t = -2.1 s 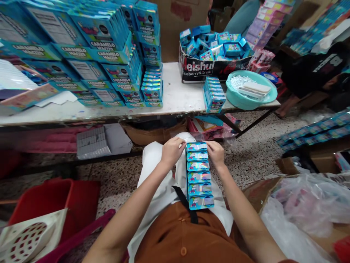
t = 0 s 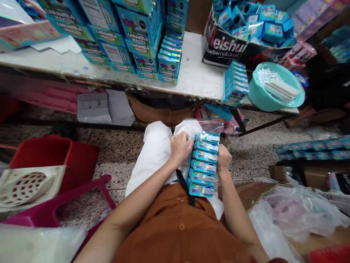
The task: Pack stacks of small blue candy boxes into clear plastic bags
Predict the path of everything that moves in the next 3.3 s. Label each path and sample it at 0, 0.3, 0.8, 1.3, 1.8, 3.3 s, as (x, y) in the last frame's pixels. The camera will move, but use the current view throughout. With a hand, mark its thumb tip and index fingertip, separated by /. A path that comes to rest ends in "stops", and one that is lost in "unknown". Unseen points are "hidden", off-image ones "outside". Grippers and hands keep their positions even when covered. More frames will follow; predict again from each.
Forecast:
clear plastic bag: (208, 133) (207, 136) (203, 138) (204, 134) (204, 134) (203, 158)
left hand: (190, 139)/(188, 141) (190, 144)/(188, 149) (187, 150)/(184, 155) (190, 145)/(187, 148) (188, 158)/(184, 163) (182, 185)/(177, 189)
right hand: (215, 148)/(213, 151) (214, 154)/(212, 157) (212, 157)/(210, 161) (214, 154)/(212, 151) (215, 166)/(212, 163) (212, 190)/(211, 198)

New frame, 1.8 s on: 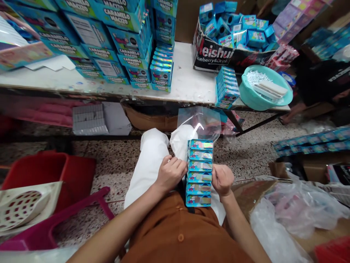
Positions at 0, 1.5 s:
clear plastic bag: (200, 137) (201, 162)
left hand: (186, 163)/(183, 168) (182, 190)/(177, 195)
right hand: (213, 168)/(210, 166) (213, 193)/(213, 201)

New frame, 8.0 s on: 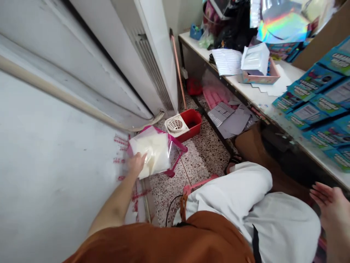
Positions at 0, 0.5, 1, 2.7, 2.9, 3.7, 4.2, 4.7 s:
clear plastic bag: (153, 152) (226, 146) (316, 179) (328, 231) (309, 248) (260, 255) outside outside
left hand: (145, 155)/(141, 158) (232, 156)/(223, 156) (339, 170)/(334, 153) outside (326, 252)/(335, 249) (272, 246)/(268, 246) outside outside
right hand: (329, 188)/(318, 186) outside outside outside outside/(335, 255) outside outside outside

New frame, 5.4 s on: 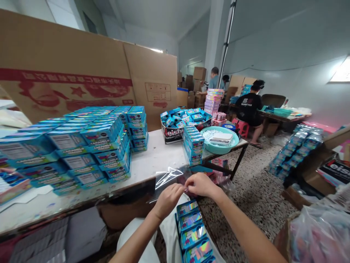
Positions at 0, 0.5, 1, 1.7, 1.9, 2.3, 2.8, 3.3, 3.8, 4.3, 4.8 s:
tray of small blue candy boxes: (194, 235) (194, 235) (194, 235) (194, 235) (194, 235) (194, 235) (193, 248) (192, 242) (188, 240) stops
clear plastic bag: (172, 181) (176, 182) (181, 193) (178, 198) (178, 198) (174, 195) (185, 200) (185, 191) (179, 190) stops
left hand: (183, 192)/(186, 192) (161, 193)/(170, 190) (167, 208)/(170, 193) (175, 206)/(170, 194) (177, 207)/(172, 195) (176, 218)/(172, 202) (173, 224)/(175, 220) (179, 203)/(179, 204) (178, 204)/(181, 205) (175, 204)/(179, 206) (181, 208)/(182, 213)
right hand: (189, 187)/(185, 188) (194, 187)/(190, 191) (196, 193)/(188, 188) (189, 200)/(188, 189) (191, 204)/(189, 190) (197, 211)/(192, 199) (201, 212)/(199, 209) (199, 200)/(196, 200) (199, 200)/(195, 199) (199, 199)/(194, 198) (205, 204)/(201, 200)

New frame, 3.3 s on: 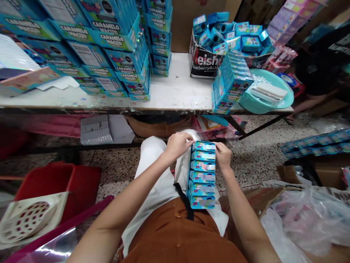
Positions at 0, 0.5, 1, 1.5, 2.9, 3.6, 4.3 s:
clear plastic bag: (202, 134) (198, 130) (202, 133) (200, 133) (206, 134) (206, 135) (192, 135)
left hand: (194, 141)/(193, 141) (194, 141)/(196, 143) (192, 141)/(195, 144) (197, 146)/(196, 150) (192, 159)/(195, 156) (193, 156)/(196, 154) (183, 161)/(180, 152)
right hand: (214, 146)/(209, 144) (215, 146)/(210, 144) (215, 146)/(210, 143) (220, 152)/(216, 147) (217, 163)/(218, 157) (215, 160)/(214, 155) (202, 161)/(204, 149)

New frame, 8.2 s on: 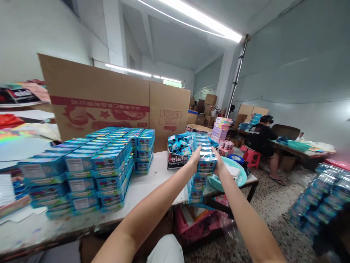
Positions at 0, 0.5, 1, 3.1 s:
tray of small blue candy boxes: (205, 152) (201, 158) (196, 164) (196, 164)
clear plastic bag: (205, 152) (201, 158) (196, 164) (196, 164)

